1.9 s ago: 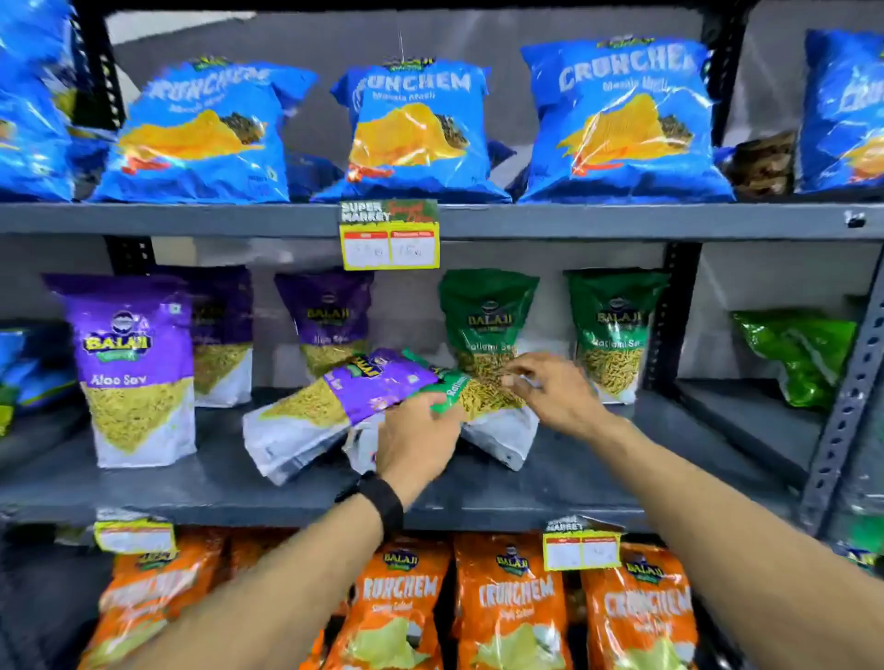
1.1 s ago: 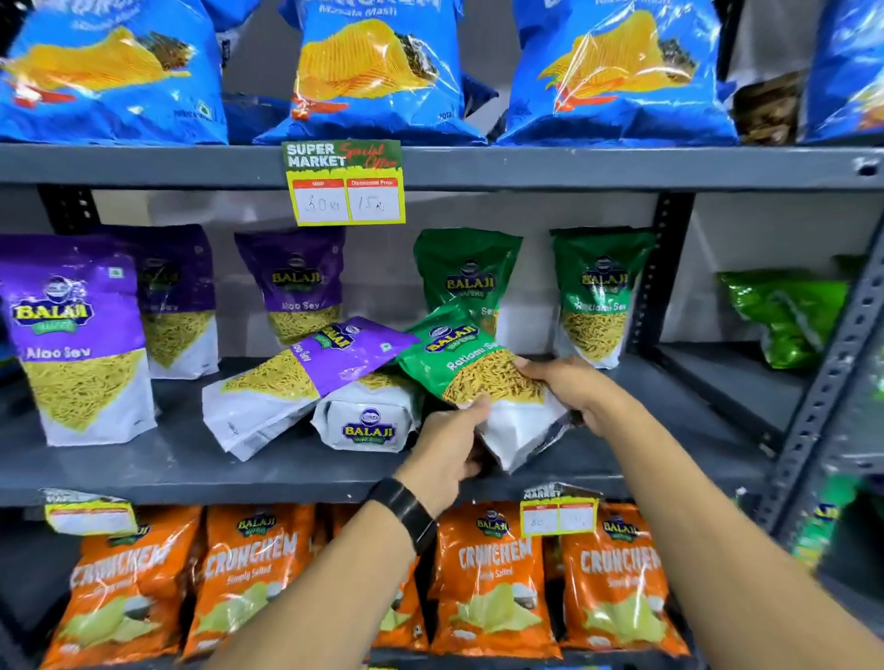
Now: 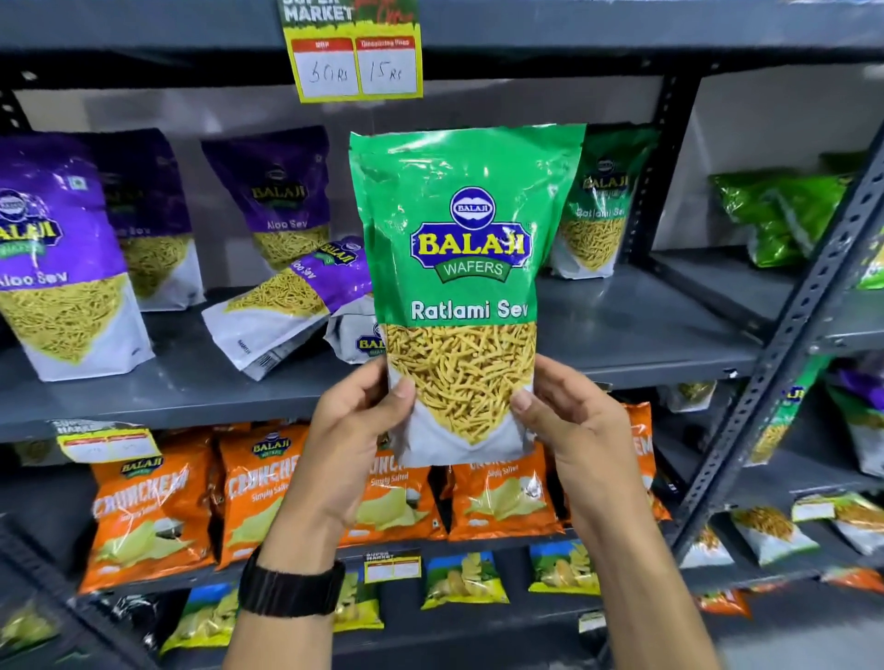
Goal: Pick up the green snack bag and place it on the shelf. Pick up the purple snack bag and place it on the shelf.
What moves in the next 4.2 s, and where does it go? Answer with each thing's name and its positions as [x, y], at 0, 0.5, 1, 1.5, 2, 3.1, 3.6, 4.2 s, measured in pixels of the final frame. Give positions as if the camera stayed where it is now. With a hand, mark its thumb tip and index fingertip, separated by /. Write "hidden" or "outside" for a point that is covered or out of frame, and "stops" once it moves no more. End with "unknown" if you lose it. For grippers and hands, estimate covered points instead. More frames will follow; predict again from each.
green Ratlami Sev snack bag: [464, 297] [537, 260] [583, 234] stops
green Ratlami Sev snack bag: [354, 334] [354, 334] [354, 334] [354, 334] [383, 321] [448, 355] [394, 284] [414, 266]
left hand: [411, 387]/[421, 361] [492, 343]/[504, 319] [549, 295]/[555, 278] [426, 286]/[423, 263] [325, 310]/[327, 340] [395, 394]/[414, 389] [375, 408]/[352, 340] [401, 379]/[377, 319]
right hand: [519, 399]/[527, 358] [578, 354]/[582, 320] [604, 297]/[604, 272] [508, 319]/[502, 302] [384, 291]/[397, 311] [478, 385]/[479, 385] [433, 421]/[447, 348] [449, 388]/[462, 323]

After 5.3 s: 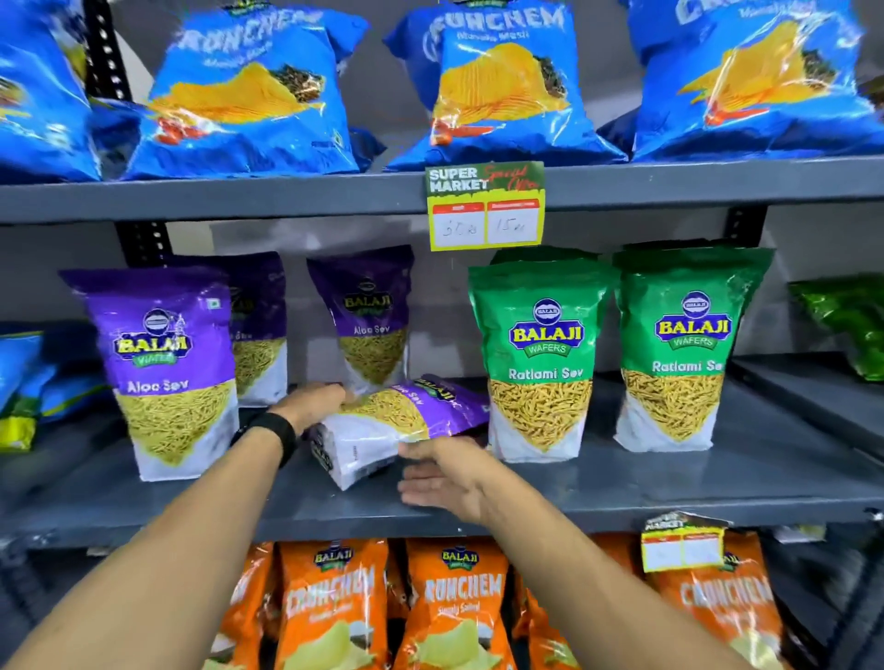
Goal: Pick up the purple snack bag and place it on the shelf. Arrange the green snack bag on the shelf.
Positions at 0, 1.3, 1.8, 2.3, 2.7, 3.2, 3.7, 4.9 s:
green Ratlami Sev snack bag: [682, 351] [682, 351] [682, 351] [682, 351] [682, 351] [682, 351] [682, 351] [710, 354]
green Ratlami Sev snack bag: [540, 359] [540, 359] [540, 359] [540, 359] [540, 359] [540, 359] [562, 362] [576, 363]
purple Aloo Sev snack bag: [394, 423] [399, 430] [386, 378] [373, 373] [348, 369] stops
left hand: [357, 398]/[347, 398] [375, 553]/[351, 494] [360, 457]/[352, 421] [355, 437]/[349, 420] [328, 425]/[322, 423] [377, 429]/[382, 418] [541, 419]/[535, 398] [692, 416]/[688, 411]
right hand: [392, 455]/[399, 458] [465, 576]/[457, 477] [421, 478]/[426, 412] [403, 450]/[413, 395] [372, 439]/[389, 401] [524, 428]/[527, 396] [578, 424]/[588, 405] [721, 433]/[728, 383]

